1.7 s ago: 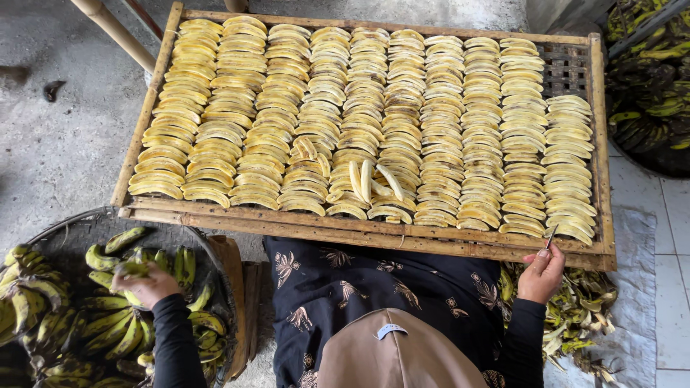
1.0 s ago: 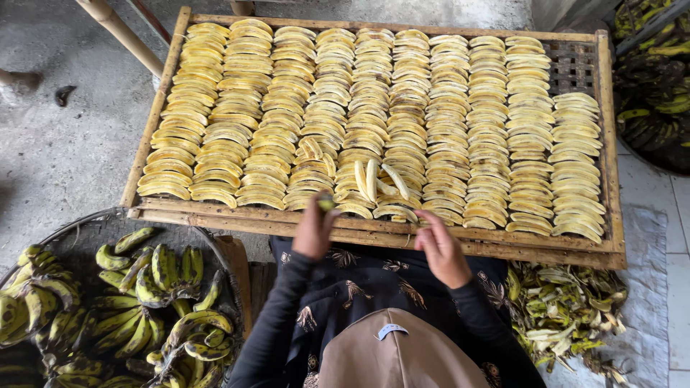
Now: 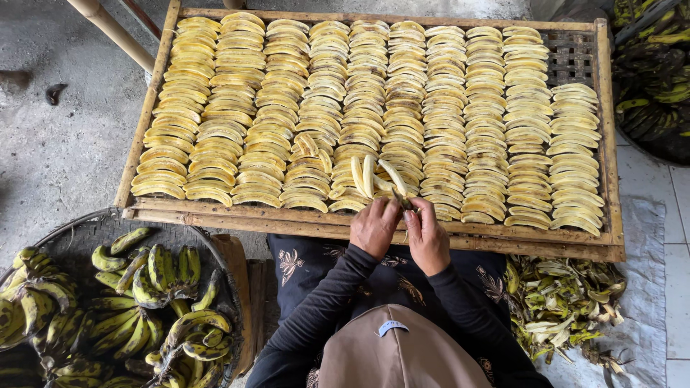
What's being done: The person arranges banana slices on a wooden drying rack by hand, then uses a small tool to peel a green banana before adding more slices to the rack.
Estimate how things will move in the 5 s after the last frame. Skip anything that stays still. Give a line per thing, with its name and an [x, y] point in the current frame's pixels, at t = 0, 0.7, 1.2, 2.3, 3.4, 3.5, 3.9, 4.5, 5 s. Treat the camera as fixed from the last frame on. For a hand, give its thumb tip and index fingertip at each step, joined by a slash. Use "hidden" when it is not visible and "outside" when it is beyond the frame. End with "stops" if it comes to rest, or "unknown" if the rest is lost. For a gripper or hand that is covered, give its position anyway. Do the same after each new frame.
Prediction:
small knife with red patterned handle: [408, 207] [488, 214] hidden [474, 207] [405, 238] [405, 238] [405, 238] hidden hidden
green banana: [399, 202] [376, 194] [387, 209] [414, 224] [391, 213] [391, 214] [392, 215] [400, 219] [408, 231]
left hand: [401, 215]/[396, 197] [361, 193]/[366, 172] [369, 194]/[385, 182] [411, 204]/[416, 196] [373, 190]/[384, 186] [374, 190]/[384, 186] [374, 190]/[384, 187] [381, 195]/[394, 192] [394, 203]/[407, 205]
right hand: [408, 213]/[412, 200] [492, 225]/[486, 225] [613, 259]/[607, 255] [453, 219]/[455, 221] [409, 242]/[405, 222] [409, 241]/[406, 222] [409, 243]/[405, 224] [412, 237]/[410, 219] [419, 230]/[418, 212]

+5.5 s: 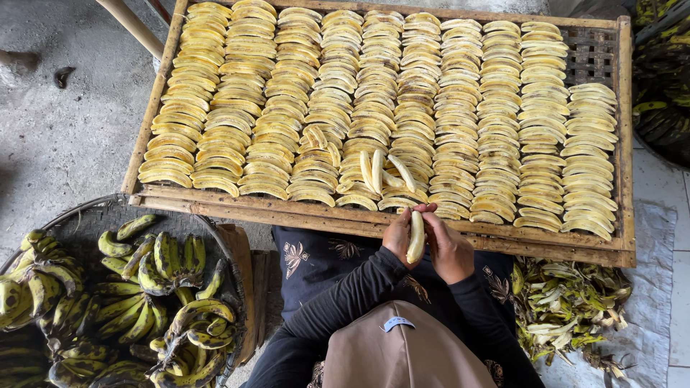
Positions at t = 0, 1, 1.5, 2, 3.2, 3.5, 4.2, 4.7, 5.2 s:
small knife with red patterned handle: hidden [426, 194] [437, 213] stops
green banana: [415, 237] [410, 223] [470, 204] [580, 99] [613, 61] [583, 78] [590, 70] stops
curved peeled banana: [403, 172] [403, 172] [403, 172] [403, 172] [403, 172] [403, 172] [403, 172] [395, 166] [400, 154]
left hand: [403, 209]/[421, 210] [395, 200]/[397, 195] [404, 221]/[401, 204] [405, 236]/[414, 220] [410, 230]/[412, 215] [409, 229]/[411, 215] [417, 227]/[421, 209] [414, 230]/[416, 214] [411, 231]/[414, 213]
right hand: [430, 230]/[425, 212] [427, 214]/[426, 196] [469, 212]/[469, 196] [565, 112]/[574, 97] [614, 65]/[622, 55] [592, 78]/[597, 72] [538, 84]/[543, 79] [397, 172]/[403, 158] [402, 159]/[405, 149]

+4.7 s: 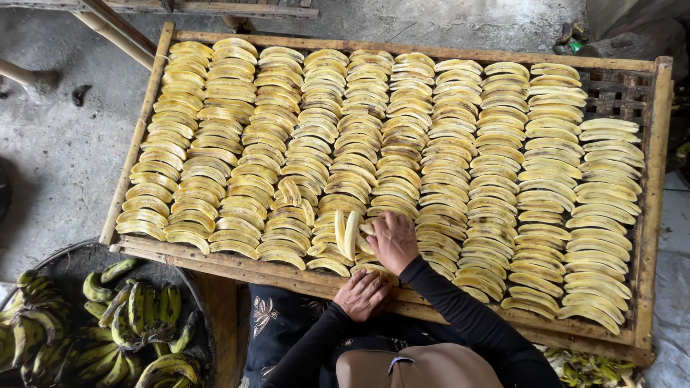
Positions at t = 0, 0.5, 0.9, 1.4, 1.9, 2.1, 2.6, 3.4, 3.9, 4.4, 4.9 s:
curved peeled banana: [370, 228] [376, 215] [481, 176] [597, 103] [643, 98] [626, 88] [609, 102] stops
pale peeled banana: [351, 233] [351, 233] [351, 233] [351, 233] [351, 233] [351, 233] [351, 233] [351, 233] [351, 233] [339, 223] [502, 145]
right hand: [370, 237]/[377, 223] [378, 221]/[382, 210] [481, 182]/[484, 166] [609, 111]/[602, 97] [647, 99]/[648, 86] [637, 85]/[651, 77] [592, 107]/[599, 106] [587, 114]/[587, 109] [385, 215]/[373, 200] [348, 242]/[338, 236] [507, 153]/[501, 136]

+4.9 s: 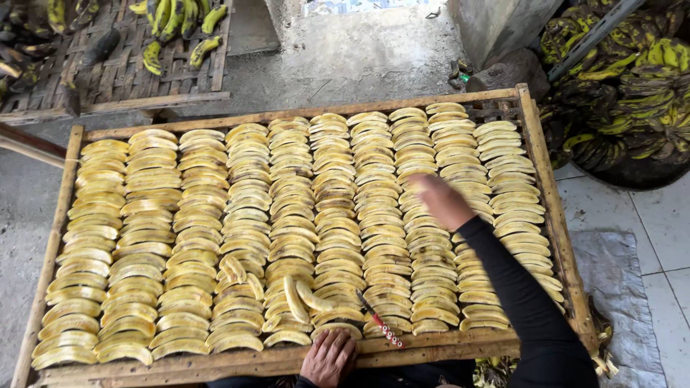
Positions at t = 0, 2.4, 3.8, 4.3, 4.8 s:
pale peeled banana: [417, 188] [495, 115] stops
thin banana slice: hidden hidden [292, 303] [341, 270] [499, 93]
right hand: [422, 196]/[413, 182] [508, 126]/[494, 107] [315, 314]/[297, 295] [353, 264]/[350, 259] [499, 104]/[492, 101]

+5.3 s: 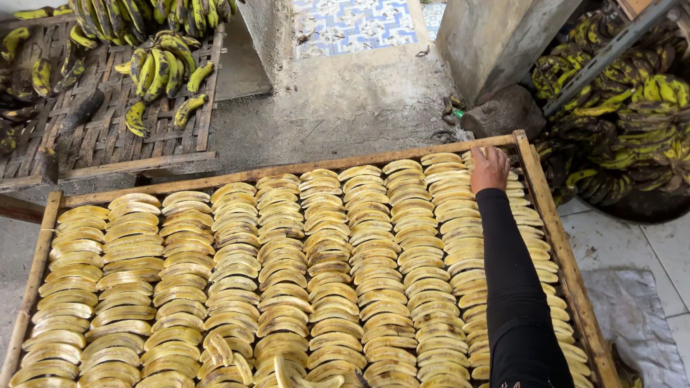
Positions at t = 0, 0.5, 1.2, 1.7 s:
thin banana slice: [474, 155] [490, 172] stops
right hand: [483, 158]/[478, 145] [328, 331]/[323, 314] outside/[304, 380] outside/[300, 372]

